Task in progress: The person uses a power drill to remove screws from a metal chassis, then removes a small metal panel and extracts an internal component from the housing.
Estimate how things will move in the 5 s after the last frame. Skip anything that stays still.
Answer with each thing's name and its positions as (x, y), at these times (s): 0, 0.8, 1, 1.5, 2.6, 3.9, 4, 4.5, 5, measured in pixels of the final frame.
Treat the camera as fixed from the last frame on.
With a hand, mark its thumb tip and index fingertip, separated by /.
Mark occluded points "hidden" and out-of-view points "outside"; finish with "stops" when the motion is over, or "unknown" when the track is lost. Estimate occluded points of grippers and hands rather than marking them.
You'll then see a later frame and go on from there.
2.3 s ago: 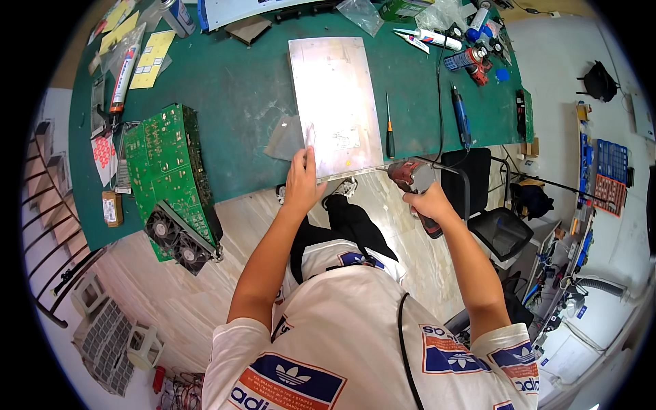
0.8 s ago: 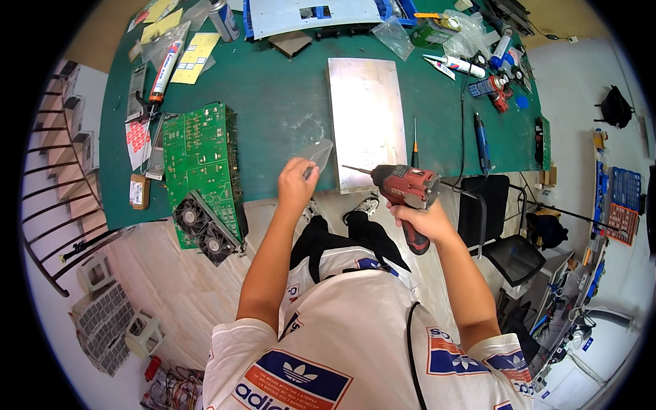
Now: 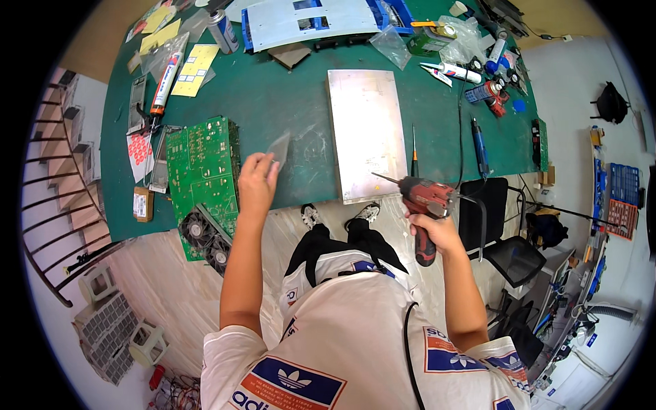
red cordless power drill: (426, 202) (464, 198) (456, 174) (431, 126) (439, 123) stops
silver metal chassis: (367, 133) (367, 133) (367, 133) (367, 133) (367, 133) (353, 147) (353, 147) (365, 139) (379, 144)
left hand: (275, 165)/(272, 155) (300, 203)/(296, 193) (318, 223)/(311, 214) (336, 219)/(335, 220) (311, 202)/(325, 206) (309, 213)/(316, 209) (309, 212)/(315, 207) (338, 218)/(313, 208) (388, 225)/(354, 220)
right hand: (412, 218)/(411, 204) (456, 197)/(451, 194) (449, 172)/(444, 174) (425, 128)/(425, 133) (394, 209)/(385, 206) (379, 210)/(376, 210) (379, 208)/(375, 209) (377, 203)/(364, 206) (378, 194)/(364, 202)

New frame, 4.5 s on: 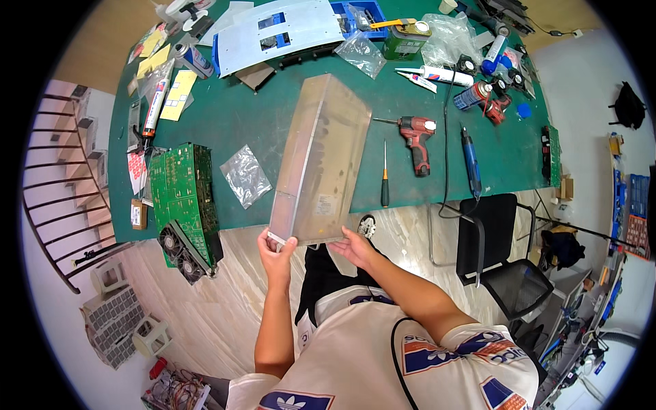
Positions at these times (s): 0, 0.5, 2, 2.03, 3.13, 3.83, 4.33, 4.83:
red cordless power drill: (416, 136) (416, 136) (416, 136) (416, 136) (507, 165) (440, 247) (409, 263) (394, 269)
silver metal chassis: (320, 159) (337, 164) (342, 153) (341, 152) (348, 147) stops
left hand: (292, 240)/(271, 229) (343, 251)/(305, 245) (369, 234)/(330, 233) (369, 234)/(329, 232) (362, 234)/(365, 230) (365, 234)/(370, 224) (353, 244)/(360, 241) (340, 245)/(346, 237)
right hand: (344, 225)/(333, 227) (349, 215)/(335, 222) (368, 228)/(369, 233) (376, 222)/(378, 224) (495, 184)/(484, 143) (421, 270)/(423, 252) (394, 281)/(399, 262) (393, 287)/(388, 259)

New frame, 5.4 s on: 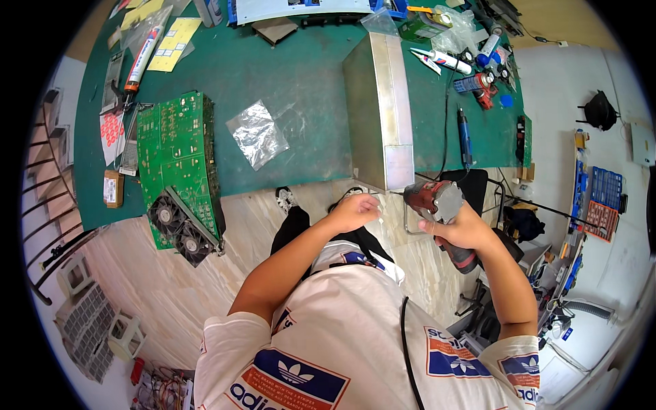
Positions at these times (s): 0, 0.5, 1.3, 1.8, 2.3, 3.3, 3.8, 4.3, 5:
red cordless power drill: (437, 205) (437, 211) (440, 210) (444, 209) (455, 214) (463, 216) stops
small clear plastic bag: (257, 134) (257, 134) (258, 131) (271, 137) (343, 171) (338, 177) (318, 165) (329, 165) (320, 158)
left hand: (377, 214)/(378, 205) (384, 212)/(384, 200) (279, 173)/(280, 160) (277, 154)/(275, 149) (333, 182)/(339, 167) (329, 191)/(333, 181) (304, 179)/(311, 168) (307, 174)/(313, 164) (304, 166)/(302, 161)
right hand: (422, 230)/(425, 208) (429, 232)/(428, 211) (428, 233)/(430, 213) (429, 232)/(431, 208) (434, 236)/(435, 210) (441, 239)/(440, 212) (446, 232)/(448, 212) stops

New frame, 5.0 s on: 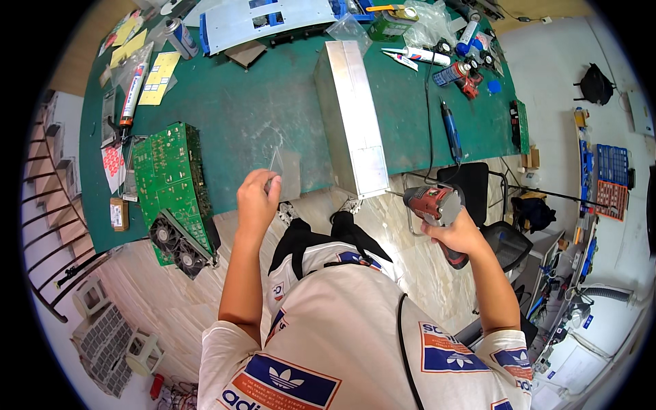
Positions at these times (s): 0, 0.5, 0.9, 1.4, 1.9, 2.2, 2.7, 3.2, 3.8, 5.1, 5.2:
red cordless power drill: (435, 208) (418, 169) (416, 166) (407, 159) (402, 154) (402, 150) (407, 148) (418, 151) (402, 158) (418, 150) (420, 147)
small clear plastic bag: (285, 172) (293, 174) (291, 164) (292, 157) (312, 154) (324, 147) (322, 150) (321, 152) (316, 157) (305, 160) (307, 160)
left hand: (277, 181)/(275, 176) (290, 191)/(285, 173) (279, 185)/(284, 171) (282, 174)/(284, 163) (304, 168)/(301, 152) (319, 164)/(313, 145) unknown
right hand: (424, 228)/(425, 209) (404, 189)/(405, 168) (403, 188)/(405, 162) (411, 178)/(408, 156) (407, 177)/(398, 154) (406, 174)/(399, 153) (408, 175)/(405, 156) (412, 177)/(408, 156) (394, 189)/(390, 166) (423, 175)/(417, 151) (425, 172)/(418, 151)

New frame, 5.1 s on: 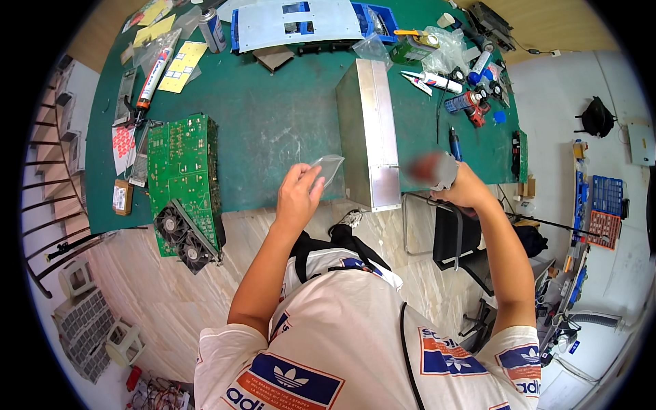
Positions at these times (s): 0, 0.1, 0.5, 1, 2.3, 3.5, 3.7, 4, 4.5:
red cordless power drill: (432, 171) (433, 168) (433, 166) (435, 166) (435, 165) (426, 157) stops
small clear plastic bag: (326, 169) (328, 169) (330, 171) (327, 174) (311, 174) (316, 172) stops
left hand: (321, 181)/(318, 169) (321, 180)/(318, 168) (323, 183)/(320, 169) (321, 184)/(318, 171) (305, 184)/(301, 172) (310, 182)/(306, 171) stops
right hand: (434, 194)/(430, 172) (436, 192)/(431, 172) (434, 189)/(429, 171) (434, 190)/(432, 177) (426, 188)/(425, 171) (433, 177)/(424, 156) (430, 180)/(421, 156) (431, 181)/(422, 157) (430, 183)/(425, 164)

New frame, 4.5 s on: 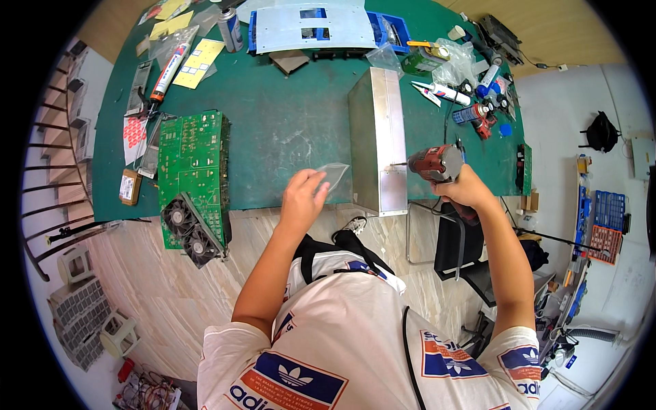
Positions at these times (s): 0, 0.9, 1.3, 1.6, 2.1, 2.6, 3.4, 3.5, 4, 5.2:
red cordless power drill: (438, 166) (440, 170) (439, 170) (439, 170) (439, 169) (441, 168) (439, 168) (439, 168) (435, 167) (441, 185)
right hand: (437, 190)/(433, 172) (437, 192)/(433, 175) (438, 193)/(435, 174) (437, 193)/(434, 174) (437, 191)/(433, 172) (438, 191)/(435, 171) (437, 190)/(432, 170) (437, 190)/(432, 171) (430, 191)/(431, 175) (432, 212)/(429, 185)

